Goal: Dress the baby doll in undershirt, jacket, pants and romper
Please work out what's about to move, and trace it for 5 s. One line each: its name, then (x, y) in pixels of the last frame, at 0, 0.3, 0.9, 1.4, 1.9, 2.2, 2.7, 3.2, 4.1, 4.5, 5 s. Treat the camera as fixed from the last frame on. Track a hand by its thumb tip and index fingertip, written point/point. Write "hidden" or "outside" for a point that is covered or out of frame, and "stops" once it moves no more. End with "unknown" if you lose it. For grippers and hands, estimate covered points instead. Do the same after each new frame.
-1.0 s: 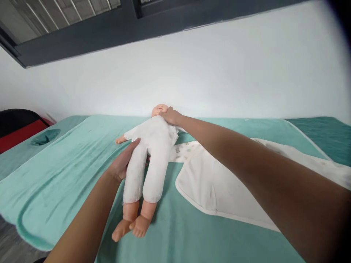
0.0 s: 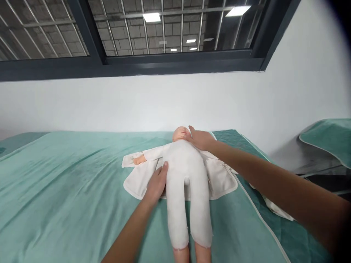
baby doll: (185, 162) (185, 166) (189, 166) (190, 167) (189, 167) (189, 165) (186, 163) (179, 160) (179, 166) stops
white printed baby jacket: (211, 175) (162, 179) (164, 176) (161, 178) (163, 177) (163, 175) (163, 173) (162, 158) (170, 162) (170, 164) (173, 159)
left hand: (167, 163)/(172, 169) (162, 167)/(164, 161) (151, 159)/(152, 160) (141, 158)/(140, 159) (157, 161)/(158, 162) (146, 159)/(145, 158) (149, 160)/(149, 160) (165, 140)/(164, 142) (173, 190)/(168, 178) (172, 191)/(172, 194) (171, 167)/(173, 162)
right hand: (183, 135)/(188, 131) (157, 154)/(156, 150) (158, 152)/(157, 151) (161, 152)/(162, 152) (158, 154)/(161, 154) (173, 148)/(171, 146) (204, 153)/(203, 153) (192, 157)/(190, 147) (192, 160)/(191, 148) unknown

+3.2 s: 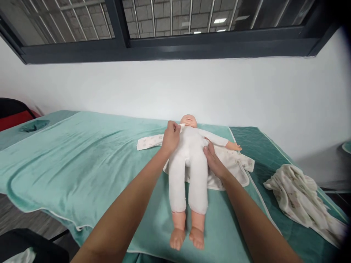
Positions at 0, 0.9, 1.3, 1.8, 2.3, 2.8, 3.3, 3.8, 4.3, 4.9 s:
baby doll: (190, 148) (191, 151) (191, 151) (191, 151) (187, 144) (184, 142) (185, 143) (183, 143) (183, 145) (185, 148)
white printed baby jacket: (174, 142) (181, 147) (181, 148) (185, 145) (181, 139) (181, 139) (178, 140) (178, 140) (181, 142) (183, 135)
left hand: (178, 126)/(178, 128) (182, 172)/(179, 161) (181, 172)/(181, 175) (183, 152)/(185, 147) (221, 139)/(220, 136) (223, 143)/(227, 141) (218, 141)/(223, 140) (219, 142)/(219, 143) (219, 143)/(219, 142) (208, 140)/(209, 134)

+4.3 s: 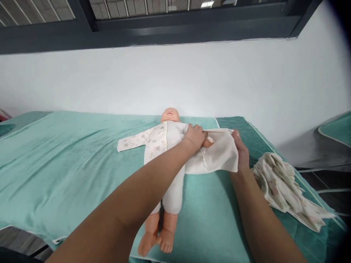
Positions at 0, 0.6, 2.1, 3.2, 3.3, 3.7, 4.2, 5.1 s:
baby doll: (167, 142) (169, 145) (170, 151) stops
white printed baby jacket: (159, 140) (163, 132) (168, 144) (171, 148) (171, 149) (166, 148) (166, 148) (170, 147)
left hand: (202, 138)/(203, 136) (192, 134)/(192, 128) (145, 169)/(147, 163) (142, 176)/(143, 176) (141, 178)/(142, 174) (135, 180)/(139, 171) (134, 181)/(141, 175) (154, 138)/(159, 137)
right hand: (235, 131)/(228, 138) (198, 155)/(194, 137) (178, 166)/(170, 164) (200, 176)/(198, 165) (200, 176)/(198, 163) (188, 168)/(179, 152) (179, 183)/(168, 170) (188, 140)/(185, 137)

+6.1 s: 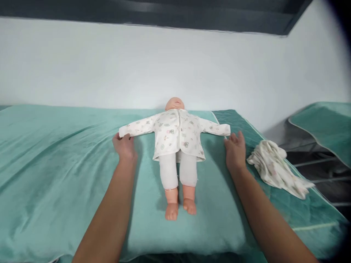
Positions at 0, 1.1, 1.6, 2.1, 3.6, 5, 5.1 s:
white printed baby jacket: (178, 131) (185, 149) (169, 157) hidden hidden hidden hidden
white printed baby pants: (275, 167) (275, 167) (275, 167) (275, 167) (166, 191) (196, 200) (194, 200)
left hand: (130, 134)/(123, 130) (163, 152)/(168, 143) (139, 144)/(142, 156) (144, 163)/(144, 178) unknown
right hand: (225, 140)/(231, 131) (199, 149)/(196, 146) (221, 146)/(219, 152) (265, 171)/(264, 163) unknown

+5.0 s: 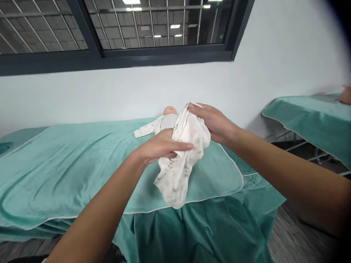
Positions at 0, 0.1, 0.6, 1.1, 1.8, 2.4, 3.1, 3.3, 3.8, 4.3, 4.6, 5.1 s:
white printed baby pants: (184, 155) (183, 155) (180, 159) (178, 153) (180, 173) (184, 172) (179, 154) (181, 152) (175, 153) (176, 153) (175, 154) (179, 152)
left hand: (192, 140)/(189, 140) (186, 139)/(185, 140) (184, 142)/(188, 136) (175, 145)/(182, 137) (186, 157)/(186, 158) (191, 156)/(193, 152) (174, 134)/(179, 131) (175, 134)/(176, 131) (171, 135)/(170, 132) (174, 136)/(171, 135) (171, 134)/(167, 136) (176, 135)/(174, 132)
right hand: (189, 105)/(185, 115) (187, 110)/(180, 121) (183, 114)/(176, 122) (182, 117)/(173, 124) (186, 158)/(184, 158) (194, 153)/(191, 152) (188, 136)/(186, 133) (189, 136)/(188, 136) (170, 135)/(175, 135) (175, 127)/(177, 130) (171, 142)/(173, 136) (175, 127)/(178, 128)

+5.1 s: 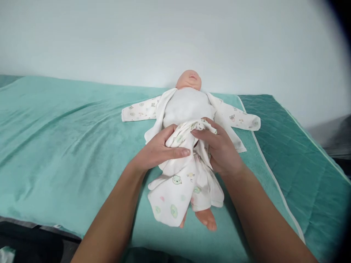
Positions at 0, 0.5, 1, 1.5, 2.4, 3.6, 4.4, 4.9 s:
white printed baby pants: (185, 169) (181, 167) (184, 169) (179, 167) (189, 199) (184, 227) (185, 220) (178, 189)
left hand: (190, 152)/(186, 137) (176, 137)/(170, 136) (183, 154)/(183, 136) (173, 139)/(166, 138) (185, 189)/(188, 171) (162, 251)/(163, 215) (162, 226)/(168, 199) (158, 154)/(160, 155)
right hand: (192, 130)/(197, 131) (176, 158)/(178, 139) (186, 143)/(195, 141) (176, 161)/(176, 150) (185, 178)/(176, 163) (184, 195)/(185, 189) (179, 195)/(186, 189) (182, 195)/(180, 178)

